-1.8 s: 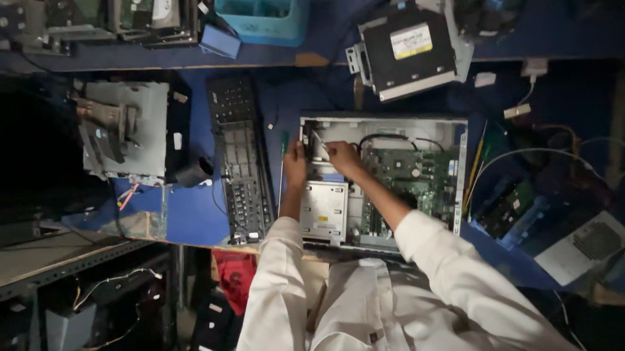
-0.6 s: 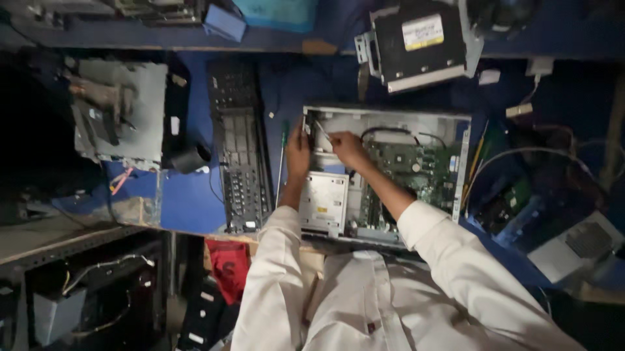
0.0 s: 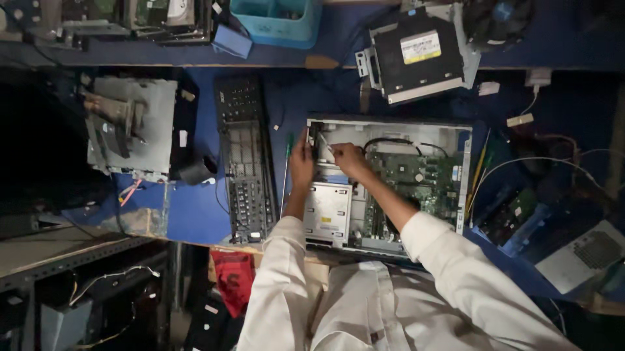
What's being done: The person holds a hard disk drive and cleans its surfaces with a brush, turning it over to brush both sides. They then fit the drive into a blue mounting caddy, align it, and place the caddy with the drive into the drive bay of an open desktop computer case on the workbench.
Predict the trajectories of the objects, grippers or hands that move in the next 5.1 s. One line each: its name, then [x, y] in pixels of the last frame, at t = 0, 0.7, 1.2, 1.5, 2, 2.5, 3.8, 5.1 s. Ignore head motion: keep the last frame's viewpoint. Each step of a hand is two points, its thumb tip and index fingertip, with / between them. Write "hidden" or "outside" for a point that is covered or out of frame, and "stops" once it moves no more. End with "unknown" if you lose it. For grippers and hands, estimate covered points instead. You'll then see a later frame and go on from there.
left hand: [308, 136]/[307, 121] [308, 136]/[306, 123] [308, 135]/[306, 121] [308, 134]/[305, 122] [309, 134]/[306, 124] [308, 136]/[306, 124] [302, 134]/[306, 134] [294, 136]/[299, 136]
right hand: [328, 145]/[323, 144] [327, 134]/[323, 132] [330, 139]/[328, 141] [329, 145]/[323, 140] [329, 155]/[328, 157] [331, 163]/[326, 162] [334, 141]/[328, 138] [331, 152]/[323, 141]

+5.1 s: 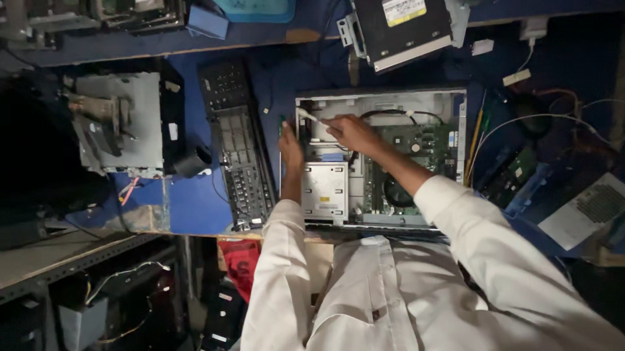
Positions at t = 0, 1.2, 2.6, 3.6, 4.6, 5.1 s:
white and purple toothbrush: [324, 124] [330, 123] [336, 130] [328, 136] [356, 135] [435, 238]
left hand: [283, 115]/[289, 114] [285, 115]/[291, 115] [285, 115]/[293, 115] [287, 115]/[300, 119] [287, 114]/[296, 114] [308, 120]/[298, 107]
right hand: [322, 127]/[313, 116] [330, 128]/[325, 130] [344, 134]/[333, 131] [329, 140]/[329, 141] [364, 131]/[359, 138] [432, 247]/[434, 234]

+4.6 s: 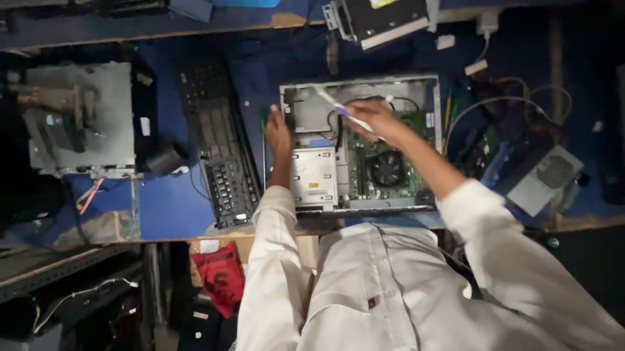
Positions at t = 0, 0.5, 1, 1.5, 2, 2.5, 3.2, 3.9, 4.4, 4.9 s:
white and purple toothbrush: [344, 111] [419, 212] [403, 177] [316, 169] [320, 177] stops
hard disk drive: [477, 153] [477, 153] [477, 153] [477, 153] [480, 147] [511, 166] [386, 184] [389, 163] [371, 175] [372, 176]
blue plastic drive caddy: [490, 164] [490, 164] [490, 164] [490, 164] [490, 164] [490, 164] [480, 158] [403, 166] [380, 183] [381, 183]
left hand: [272, 98]/[279, 101] [294, 103]/[283, 91] [378, 182]/[381, 169] [313, 183]/[307, 173] [338, 177]/[326, 162] [413, 180]/[415, 172] [378, 188]/[376, 173] [362, 178]/[377, 170] [339, 176]/[357, 178] [340, 178]/[360, 181]
right hand: [349, 111]/[344, 119] [415, 223]/[416, 211] [396, 193]/[399, 174] [448, 176]/[447, 169] [451, 154]/[501, 141] [508, 172]/[520, 165] [455, 141]/[468, 147] [373, 202]/[376, 184] outside outside

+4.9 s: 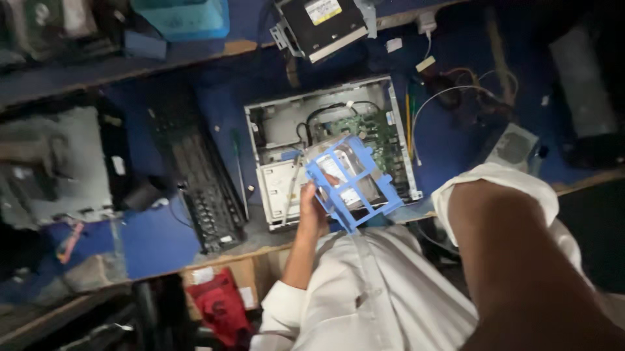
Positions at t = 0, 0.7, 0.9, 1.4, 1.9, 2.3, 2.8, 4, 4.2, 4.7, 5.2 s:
hard disk drive: [343, 177] [346, 177] [347, 175] [347, 177] [350, 172] [342, 162] [351, 151] [393, 156] [371, 139] [358, 139] [361, 144]
blue plastic drive caddy: [353, 183] [352, 185] [354, 184] [354, 185] [358, 182] [352, 170] [361, 184] [338, 150] [331, 153] [333, 152] [337, 138]
left hand: [312, 185]/[332, 185] [312, 190]/[332, 188] [314, 184]/[332, 183] [314, 187]/[333, 186] [319, 185]/[338, 184] [310, 172]/[328, 173] [327, 165]/[345, 174] [316, 149]/[316, 128] [325, 158]/[311, 124] [343, 164]/[328, 124] [339, 166]/[312, 128]
right hand: outside/[475, 308] outside/[496, 279] outside/[500, 269] outside/[489, 260] outside/[480, 255] [621, 332]/[457, 244] [373, 165]/[376, 160] [390, 169]/[375, 130] [358, 175]/[397, 115] [352, 173]/[389, 118] [352, 180]/[393, 122]

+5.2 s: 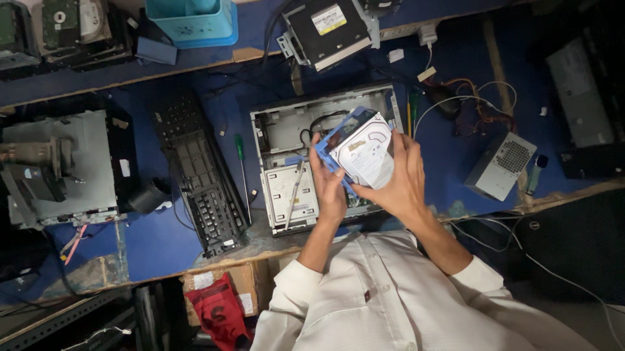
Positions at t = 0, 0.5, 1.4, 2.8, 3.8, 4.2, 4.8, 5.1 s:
hard disk drive: [365, 150] [366, 150] [414, 156] [398, 176] [431, 155] [424, 167] [435, 152] [420, 150]
blue plastic drive caddy: [342, 144] [343, 155] [347, 153] [364, 171] [342, 159] [346, 149] [329, 130] [338, 130]
left hand: [344, 171]/[318, 135] [362, 172]/[328, 135] [342, 163]/[311, 130] [383, 211]/[341, 170] [321, 163]/[291, 139] [314, 123]/[317, 116] [287, 132]/[292, 121] [299, 145]/[297, 118]
right hand: [356, 186]/[397, 129] [362, 181]/[400, 126] [459, 157]/[395, 132] [390, 215]/[412, 140] [477, 146]/[398, 147] [471, 158]/[393, 152] [477, 144]/[410, 137] [460, 140]/[397, 127]

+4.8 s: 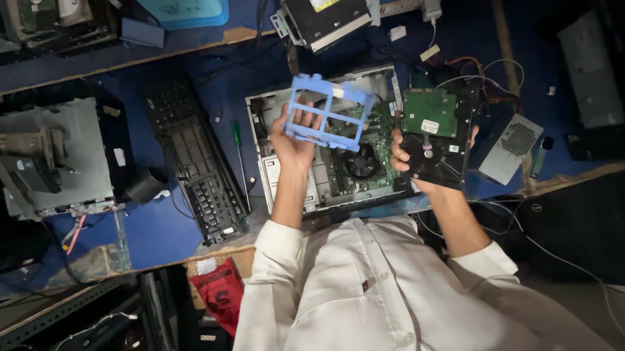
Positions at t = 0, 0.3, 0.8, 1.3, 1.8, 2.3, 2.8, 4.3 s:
hard disk drive: [436, 136] [420, 134] [439, 101] [435, 108] [388, 123] [379, 124] [353, 138] [362, 183]
blue plastic drive caddy: [327, 113] [336, 113] [354, 131] [358, 136] [346, 141] [350, 141] [335, 132] [359, 179]
left hand: [283, 117]/[289, 105] [295, 130]/[293, 101] [309, 164]/[326, 128] [335, 170]/[309, 117] [358, 174]/[336, 125] [362, 158]/[336, 118] [354, 148]/[331, 113] [346, 184]/[355, 161]
right hand: [480, 127]/[410, 121] [462, 123]/[396, 110] [484, 90]/[417, 83] [456, 103]/[415, 105] [375, 132]/[410, 88] [364, 139]/[404, 97] [361, 144]/[382, 109] [396, 167]/[393, 143]

